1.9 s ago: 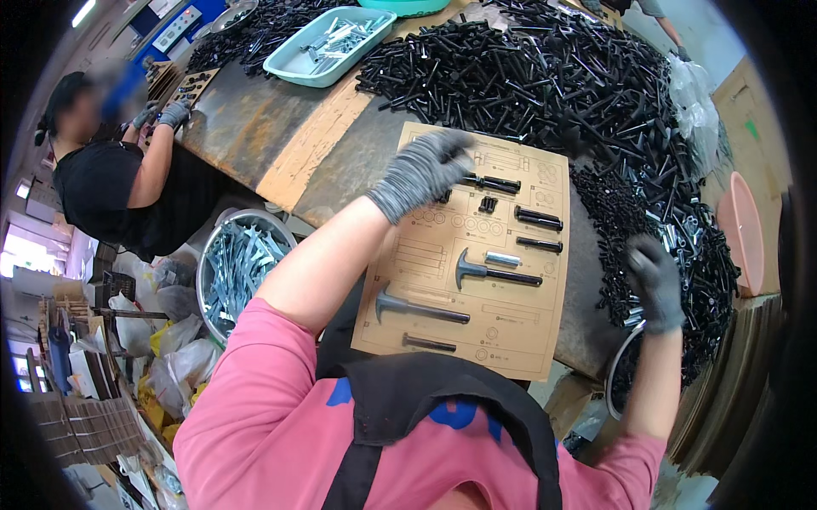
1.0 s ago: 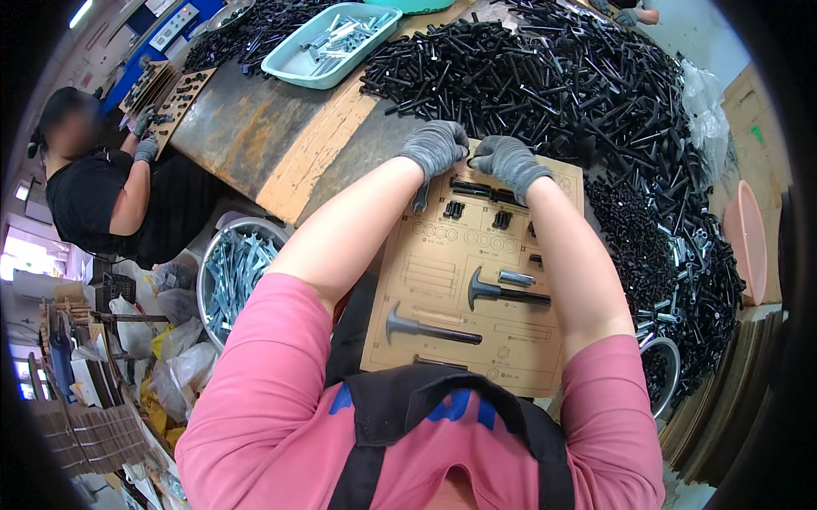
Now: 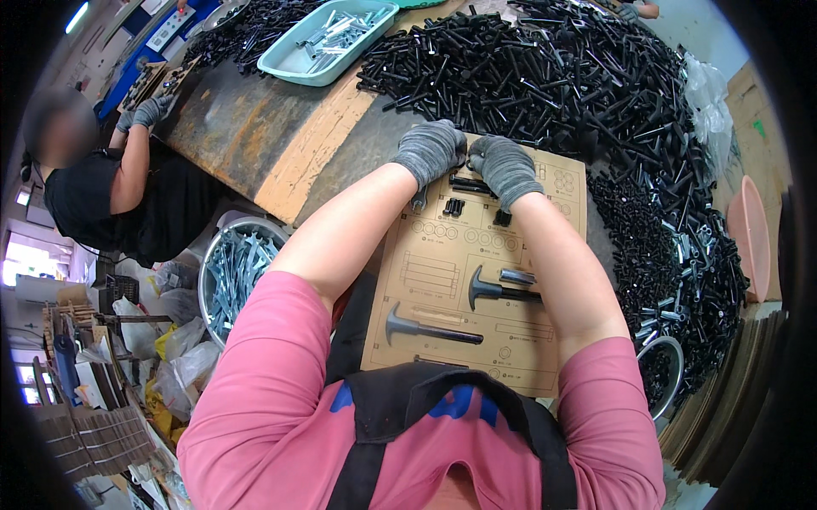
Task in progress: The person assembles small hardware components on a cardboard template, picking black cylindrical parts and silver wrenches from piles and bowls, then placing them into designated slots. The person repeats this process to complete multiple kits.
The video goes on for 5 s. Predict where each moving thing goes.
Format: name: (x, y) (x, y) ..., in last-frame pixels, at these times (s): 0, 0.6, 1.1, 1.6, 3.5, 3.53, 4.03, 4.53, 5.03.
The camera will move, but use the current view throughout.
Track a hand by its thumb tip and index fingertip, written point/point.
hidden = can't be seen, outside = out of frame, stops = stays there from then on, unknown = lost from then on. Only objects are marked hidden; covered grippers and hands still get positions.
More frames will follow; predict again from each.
printed cardboard template: (479, 263) (479, 263) (478, 258) (475, 266) (189, 98) stops
silver wrench: (421, 195) (422, 175) (266, 115) (266, 115) (266, 115) (266, 115) (266, 115) (266, 115) hidden
black washer: hidden (453, 231) (266, 157) (266, 157) (266, 157) (266, 157) (266, 157) (266, 157) hidden
left hand: (460, 158)/(457, 151) (433, 147)/(429, 136) (375, 373)/(365, 326) (372, 361)/(368, 327) (388, 201)/(386, 169) (414, 204)/(412, 170) (485, 218)/(484, 185) (487, 218)/(485, 183) (495, 194)/(486, 154)
right hand: (473, 160)/(475, 157) (465, 241)/(455, 230) (574, 159)/(574, 151) (590, 162)/(587, 162) (507, 165)/(507, 152) (517, 157)/(519, 142) (539, 105)/(545, 67) (561, 85)/(562, 75) (581, 114)/(569, 104)

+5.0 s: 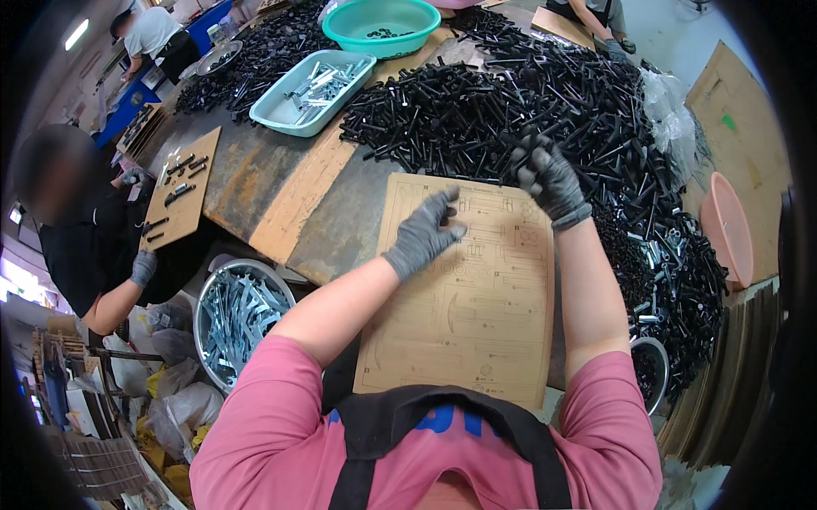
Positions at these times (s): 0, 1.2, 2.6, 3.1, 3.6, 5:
pair of long black bolts: (525, 156) (448, 226) stops
pair of long black bolts: (532, 149) (491, 230) stops
left hand: (465, 229)/(455, 193) (442, 232)/(447, 214) (475, 264)/(480, 249) (476, 285)/(478, 275) (478, 286)/(477, 277) (458, 312)/(465, 295)
right hand: (536, 148)/(526, 140) (497, 224)/(500, 208) (559, 180)/(567, 154) (550, 162)/(550, 149) (555, 156)/(545, 138) (541, 304)/(545, 293)

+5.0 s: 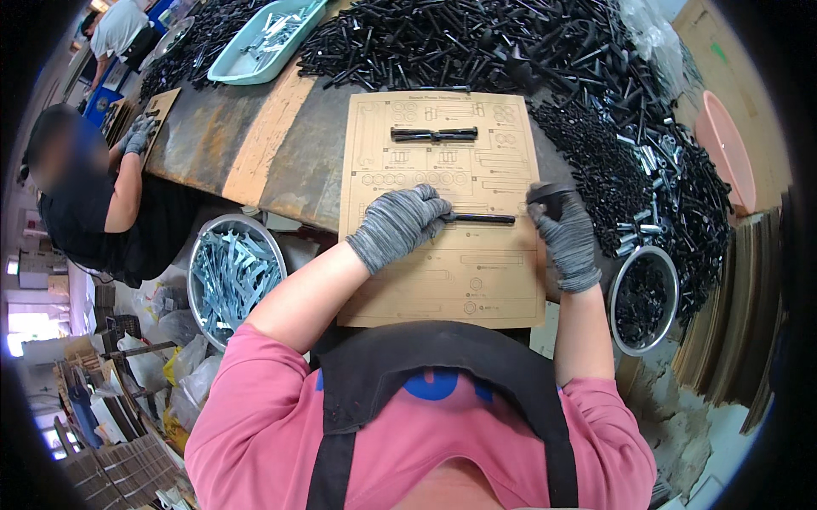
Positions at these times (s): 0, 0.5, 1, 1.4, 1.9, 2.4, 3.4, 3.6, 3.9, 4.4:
black T-head bolt: (549, 201) (502, 217) (398, 259) (395, 274) stops
left hand: (440, 226)/(445, 207) (451, 234)/(453, 194) (370, 265)/(367, 230) (364, 300)/(367, 258) (352, 262)/(342, 230) (349, 260)/(345, 235) (347, 252)/(346, 230) (348, 250)/(346, 231) (339, 246)/(341, 234) (348, 242)/(349, 230)
right hand: (529, 209)/(532, 197) (502, 230)/(496, 204) (446, 274)/(448, 254) (453, 280)/(451, 266) (584, 178)/(583, 160) (620, 137)/(622, 129) (479, 215)/(479, 202) (483, 211)/(483, 197) (598, 182)/(601, 167) (662, 183)/(677, 157)

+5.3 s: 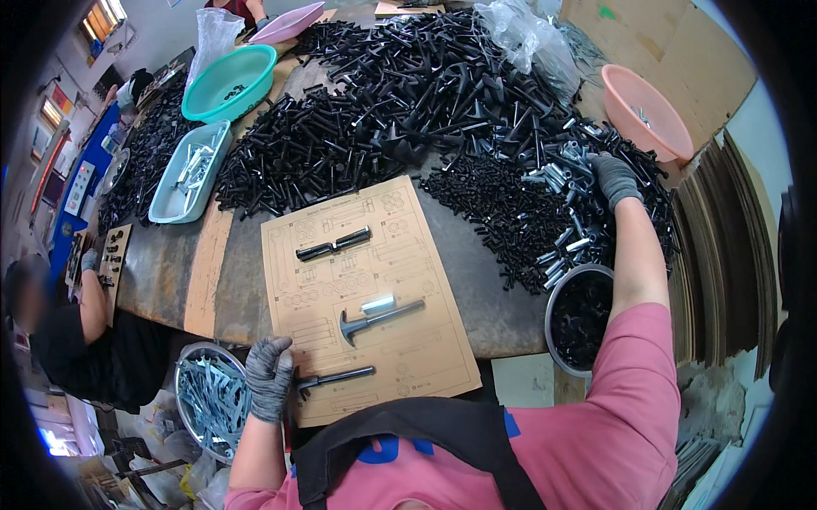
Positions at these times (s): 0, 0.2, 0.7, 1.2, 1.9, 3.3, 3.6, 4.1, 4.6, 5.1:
pair of black bolts: hidden hidden (427, 224) (391, 241) (405, 246) (397, 249) stops
thin black bolt: hidden hidden (437, 241) (402, 267) stops
left hand: (289, 355)/(287, 344) (287, 354)/(285, 342) (424, 280)/(399, 216) (379, 252)/(380, 241) (395, 258)/(393, 239) (313, 335)/(304, 312) (316, 391)/(305, 368) (342, 408)/(335, 393) (398, 336)/(393, 296) (471, 233)/(483, 220)
right hand: (594, 163)/(591, 157) (599, 145)/(599, 134) (438, 216)/(431, 202) (406, 261)/(408, 255) (603, 147)/(604, 129) (352, 381)/(332, 361) (359, 403)/(353, 390) (393, 394)/(389, 384) (520, 242)/(512, 217) (503, 241)/(494, 221)

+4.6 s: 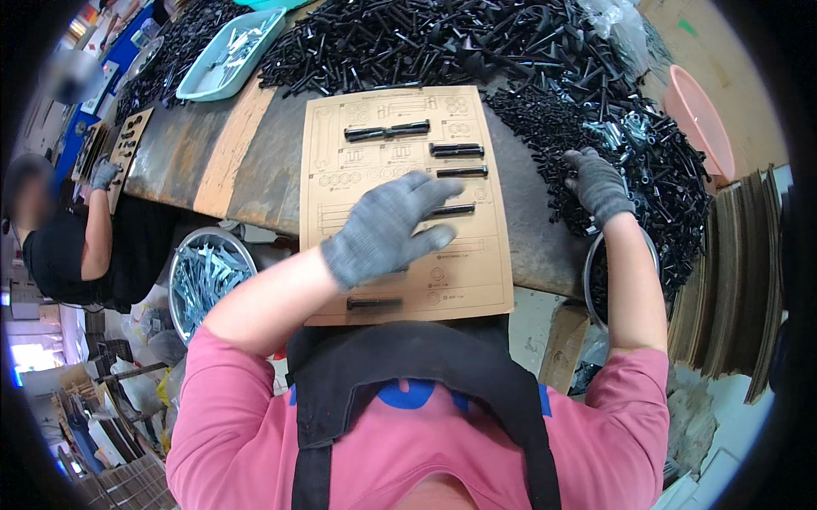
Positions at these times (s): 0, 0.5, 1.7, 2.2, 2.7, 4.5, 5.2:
left hand: (449, 232)/(452, 188) (524, 162)/(537, 154) (394, 158)/(407, 158) (387, 150)/(397, 140) (381, 153)/(391, 137) (406, 158)/(401, 135) (529, 177)/(540, 166)
right hand: (570, 184)/(566, 158) (552, 179)/(547, 158) (548, 165)/(547, 159) (548, 165)/(550, 160) (417, 145)/(416, 139) (508, 135)/(506, 122) (560, 178)/(554, 167)

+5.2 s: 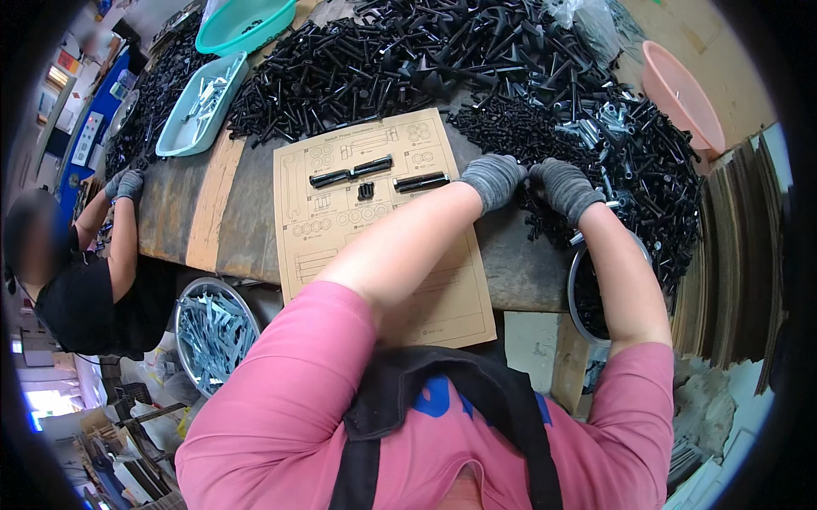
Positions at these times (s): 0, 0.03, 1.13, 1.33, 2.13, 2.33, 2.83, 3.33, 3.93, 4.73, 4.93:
left hand: (505, 192)/(516, 178) (504, 194)/(515, 180) (323, 201)/(331, 193) (311, 200)/(320, 185) (326, 220)/(317, 194) (336, 214)/(328, 191) (336, 210)/(329, 193) (336, 207)/(331, 191) (330, 198)/(323, 198) (327, 211)/(322, 200) (328, 209)/(325, 197)
right hand: (538, 187)/(531, 177) (538, 187)/(531, 177) (427, 179)/(425, 170) (346, 204)/(345, 196) (349, 193)/(348, 189) (348, 196)/(350, 193) (347, 191)/(352, 188) (349, 189)/(353, 187) (351, 191)/(356, 190) (343, 185)/(345, 183) (352, 186)/(350, 182)

